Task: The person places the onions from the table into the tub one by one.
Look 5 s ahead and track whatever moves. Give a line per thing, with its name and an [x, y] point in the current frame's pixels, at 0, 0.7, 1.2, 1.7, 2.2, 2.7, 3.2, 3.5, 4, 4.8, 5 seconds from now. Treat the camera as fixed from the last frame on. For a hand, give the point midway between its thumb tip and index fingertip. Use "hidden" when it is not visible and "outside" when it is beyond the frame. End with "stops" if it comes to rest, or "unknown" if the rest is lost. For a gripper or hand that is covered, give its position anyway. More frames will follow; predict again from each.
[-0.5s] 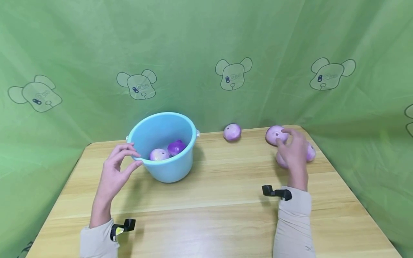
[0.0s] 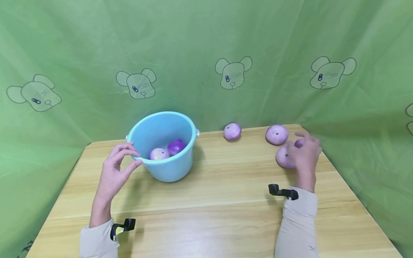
purple onion: [304, 149] [304, 149] [303, 149] [302, 148] [302, 148] [307, 144] [307, 141] [307, 139] [303, 138] [293, 137] [290, 135]
right hand: [301, 137] [308, 140] [309, 138] [309, 140] [308, 141] [313, 138] [313, 135] [313, 134] [309, 133] [300, 132] [296, 131]

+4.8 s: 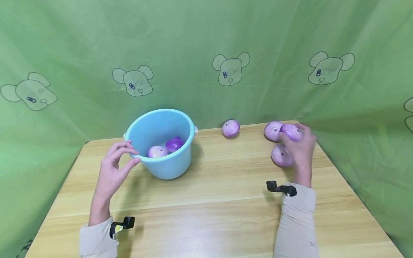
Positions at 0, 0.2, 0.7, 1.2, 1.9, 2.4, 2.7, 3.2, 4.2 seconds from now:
purple onion: [291, 133] [288, 132] [283, 130] [278, 129] [268, 127] [262, 127] [258, 127] [251, 127] [233, 129]
right hand: [298, 129] [295, 128] [291, 125] [285, 124] [274, 123] [269, 124] [264, 124] [257, 124] [240, 126]

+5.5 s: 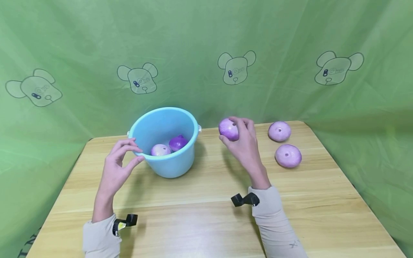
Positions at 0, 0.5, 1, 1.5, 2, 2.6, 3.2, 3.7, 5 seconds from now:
purple onion: [229, 130] [226, 130] [222, 131] [220, 132] [215, 133] [213, 133] [210, 134] [207, 133] [194, 133]
right hand: [235, 128] [231, 129] [228, 131] [225, 132] [220, 133] [218, 134] [214, 134] [211, 134] [201, 135]

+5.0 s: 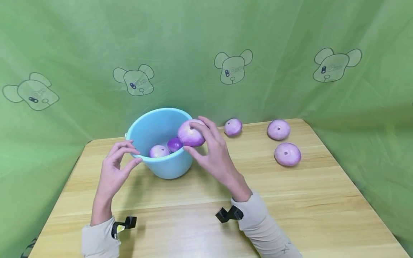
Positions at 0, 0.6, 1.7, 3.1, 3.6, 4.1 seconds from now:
purple onion: [192, 133] [186, 136] [181, 136] [176, 137] [159, 153] [159, 153]
right hand: [198, 136] [193, 140] [186, 140] [182, 140] [181, 143] [187, 141]

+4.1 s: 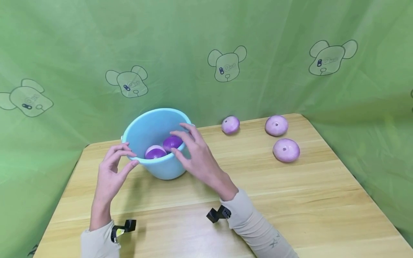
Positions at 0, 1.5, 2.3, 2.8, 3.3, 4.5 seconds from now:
right hand: [183, 141] [204, 129] [211, 127] [216, 127] [221, 127] [229, 124]

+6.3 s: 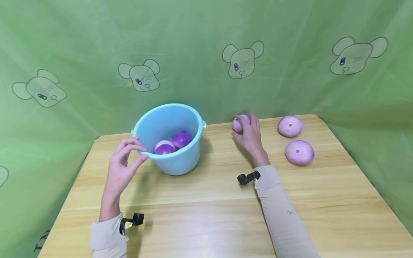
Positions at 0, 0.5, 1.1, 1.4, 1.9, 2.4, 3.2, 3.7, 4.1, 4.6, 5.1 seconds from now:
small purple onion: [241, 124] [241, 124] [241, 124] [241, 124] [242, 124] [245, 124] [247, 122] stops
right hand: [244, 125] [241, 124] [244, 126] [244, 126] [245, 126] [248, 125] [250, 123] stops

